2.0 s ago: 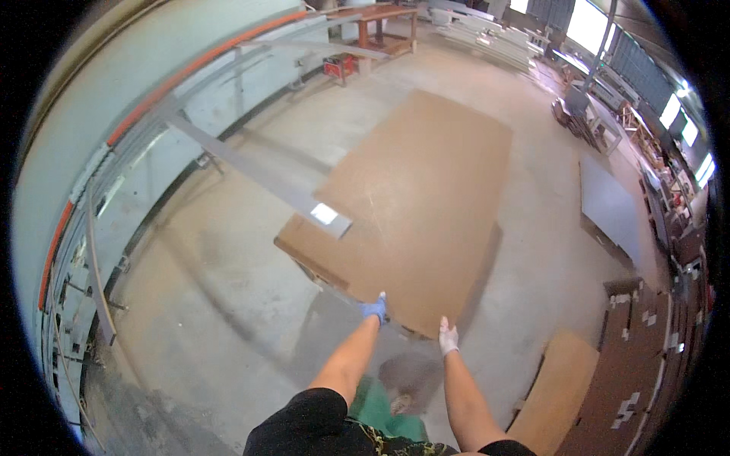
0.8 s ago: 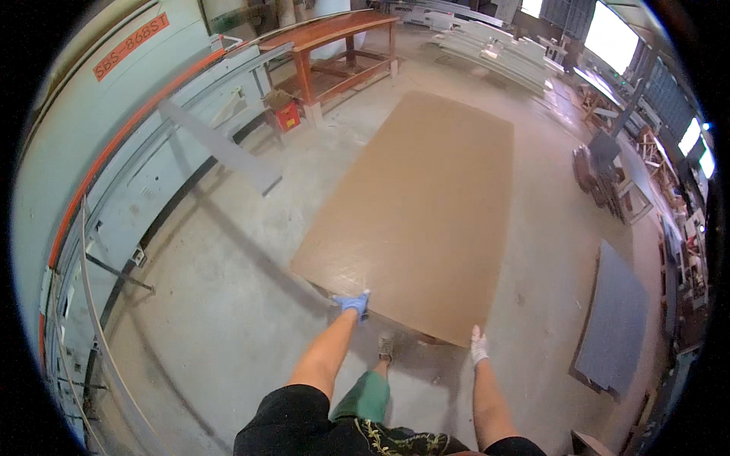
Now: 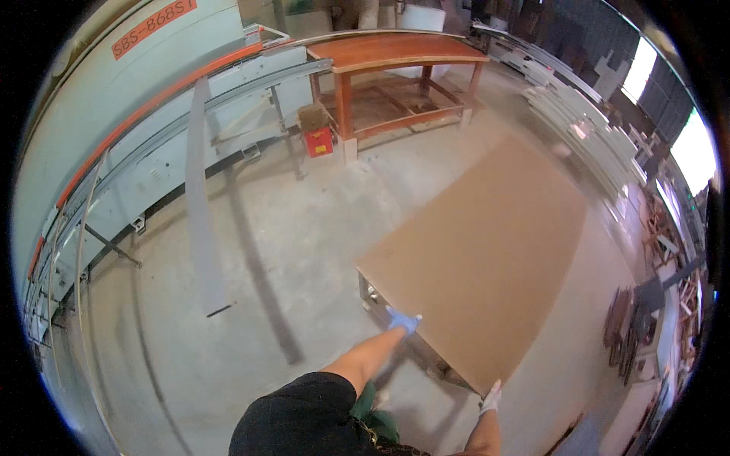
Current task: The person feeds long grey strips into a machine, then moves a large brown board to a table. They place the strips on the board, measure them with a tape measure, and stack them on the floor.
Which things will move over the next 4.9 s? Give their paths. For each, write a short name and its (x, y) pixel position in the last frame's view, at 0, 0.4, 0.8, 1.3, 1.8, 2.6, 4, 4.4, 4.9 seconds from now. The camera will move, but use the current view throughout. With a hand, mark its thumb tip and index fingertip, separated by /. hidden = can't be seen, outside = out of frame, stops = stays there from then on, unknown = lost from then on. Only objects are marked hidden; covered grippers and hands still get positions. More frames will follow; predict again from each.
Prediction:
cart with large brown board top: (485, 262) (503, 223) (517, 210) (483, 132) stops
long grey strip: (198, 199) (198, 199) (198, 199) (234, 142) (240, 131) (308, 117) (524, 188) hidden hidden
left hand: (422, 317)/(390, 305) (445, 291)/(425, 278) (387, 229)/(376, 231) (278, 132)/(251, 125) (284, 122)/(259, 115) (402, 102)/(376, 99) (530, 144)/(535, 150) (452, 115)/(444, 115) (401, 65)/(390, 64)
right hand: (499, 382)/(496, 384) (525, 348)/(520, 356) (517, 318)/(515, 323) (447, 193)/(446, 200) (456, 150)/(456, 155) (378, 69)/(372, 73) (459, 103)/(458, 112) (410, 55)/(404, 50) (397, 41)/(392, 32)

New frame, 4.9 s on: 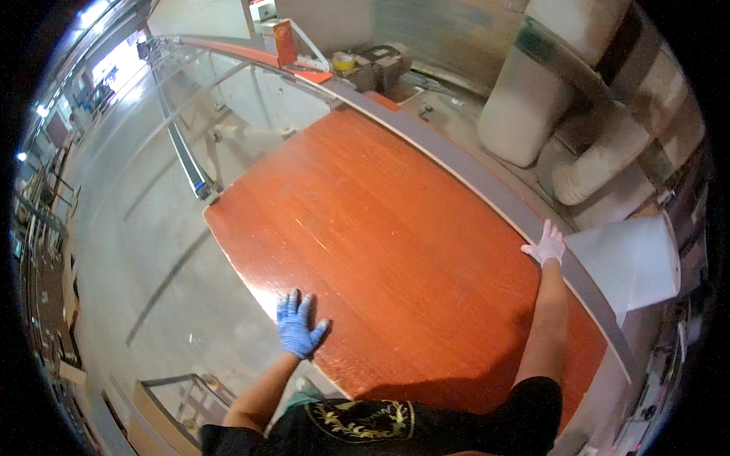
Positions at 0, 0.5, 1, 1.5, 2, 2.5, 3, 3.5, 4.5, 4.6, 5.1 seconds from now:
long notched grey strip: (490, 188) (472, 253) (445, 332) (436, 342) (427, 342) (422, 338) (418, 340) (422, 332) (450, 321) (428, 337) (389, 384)
left hand: (329, 322)/(312, 296) (322, 323)/(307, 297) (390, 306)/(395, 264) (414, 260)/(414, 252) (403, 278)/(405, 260) (404, 282)/(402, 265) (411, 286)/(398, 268) (419, 277)/(416, 268) (341, 352)/(342, 332) (313, 346)/(315, 331) (316, 369)/(325, 356)
right hand: (525, 251)/(549, 221) (533, 339)/(557, 305) (486, 439)/(520, 409) (474, 447)/(504, 431) (472, 449)/(508, 427) (475, 451)/(508, 438) (475, 450)/(509, 440) (476, 451)/(504, 430) (460, 306)/(485, 294) (467, 370)/(487, 362) outside

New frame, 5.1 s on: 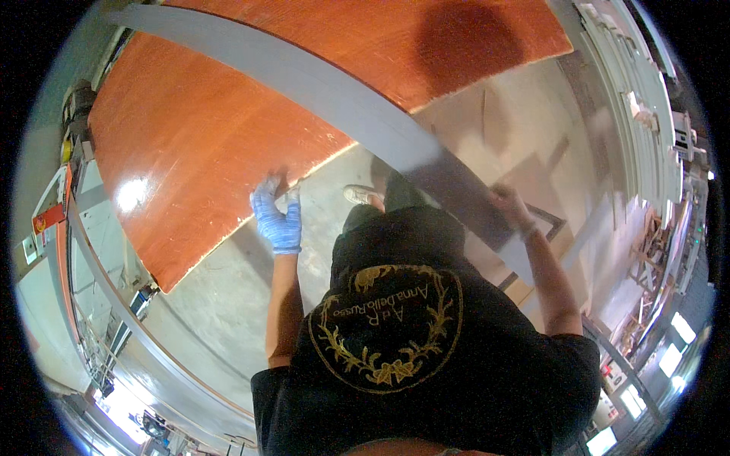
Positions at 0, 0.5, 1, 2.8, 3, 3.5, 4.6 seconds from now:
long notched grey strip: (359, 114) (351, 108) (320, 92) (313, 94) (319, 64) (346, 33) (241, 40)
left hand: (300, 190)/(283, 177) (438, 185)/(428, 176) (423, 165)/(425, 171) (447, 158)/(437, 151) (494, 162)/(483, 164) (421, 160)/(414, 152) (158, 69)/(163, 69)
right hand: (487, 194)/(486, 197) (450, 129)/(434, 130) (442, 165)/(429, 157) (486, 208)/(480, 185) (475, 156)/(477, 114) (585, 122)/(585, 120) (384, 60)/(370, 19)

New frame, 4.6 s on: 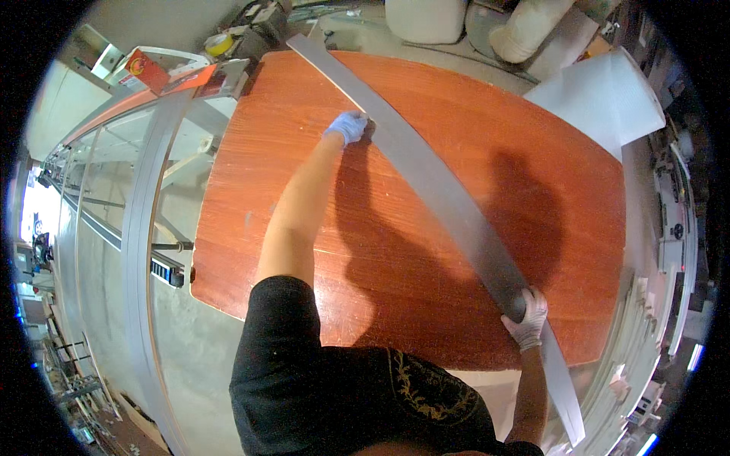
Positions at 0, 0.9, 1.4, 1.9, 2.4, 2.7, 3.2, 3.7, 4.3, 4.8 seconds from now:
long notched grey strip: (451, 205) (458, 215) (464, 221) (465, 226) (463, 224) (466, 225) (466, 230) stops
left hand: (371, 121)/(370, 123) (354, 106)/(349, 114) (375, 124)/(368, 122) (382, 127)/(383, 119) (379, 130)/(383, 119) (381, 132)/(383, 121) (380, 125)/(376, 119) (374, 125)/(369, 118) (374, 118)/(369, 112) (378, 125)/(373, 120)

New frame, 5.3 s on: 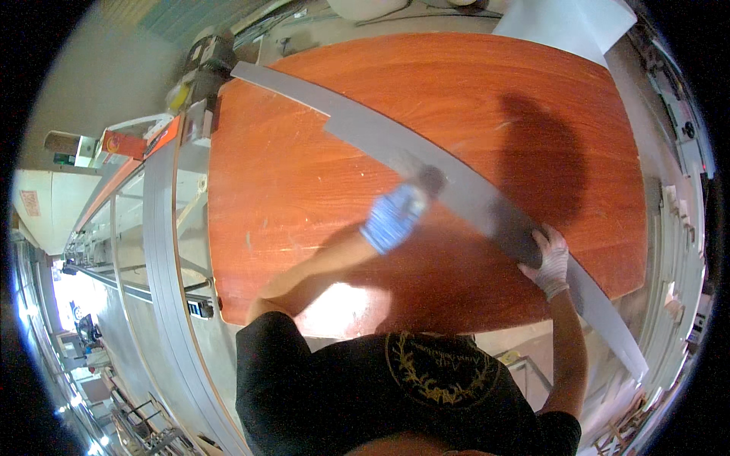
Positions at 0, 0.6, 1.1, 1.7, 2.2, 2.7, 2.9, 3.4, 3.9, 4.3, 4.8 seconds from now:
long notched grey strip: (456, 185) (493, 209) (493, 209) (562, 264) (524, 172) (632, 265) stops
clear plastic film: (411, 169) (538, 248) (528, 232) hidden hidden hidden hidden hidden hidden hidden hidden
narrow grey strip with white label: hidden hidden hidden hidden (240, 422) (240, 422) (240, 422) (273, 402) (276, 377) (275, 390) (265, 425)
left hand: (422, 206)/(421, 203) (575, 316)/(577, 309) (424, 209)/(411, 196) (485, 209)/(479, 185) (518, 262)/(510, 242) (342, 392)/(327, 394) (329, 417)/(326, 409) (291, 411)/(296, 390) (296, 370)/(303, 359) (287, 363)/(285, 355) (273, 427)/(269, 415)
right hand: (524, 266)/(536, 231) (516, 233)/(512, 217) (558, 187)/(548, 191) unknown

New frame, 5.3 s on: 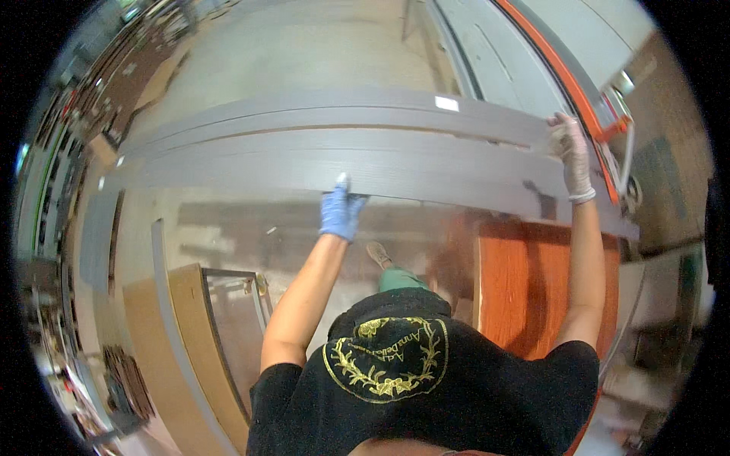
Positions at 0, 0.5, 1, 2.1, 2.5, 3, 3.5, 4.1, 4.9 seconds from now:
bunch of long grey strips: (371, 131) (335, 144) (296, 146) (222, 324) (218, 350) (210, 378) (205, 408) (217, 436) (210, 421)
left hand: (345, 175)/(351, 174) (391, 168)/(388, 181) (345, 165)/(360, 155) (250, 319)/(252, 293) (225, 365)/(220, 341) (224, 399)/(214, 371) (220, 434)/(208, 407) (230, 443)/(208, 423) (209, 411)/(219, 410)
right hand: (573, 128)/(558, 117) (389, 92)/(392, 95) (383, 104)/(379, 115) (246, 253)/(257, 248) (219, 295)/(229, 286) (220, 334)/(227, 329) (204, 381)/(206, 370) (189, 398)/(193, 391) (149, 366)/(150, 364)

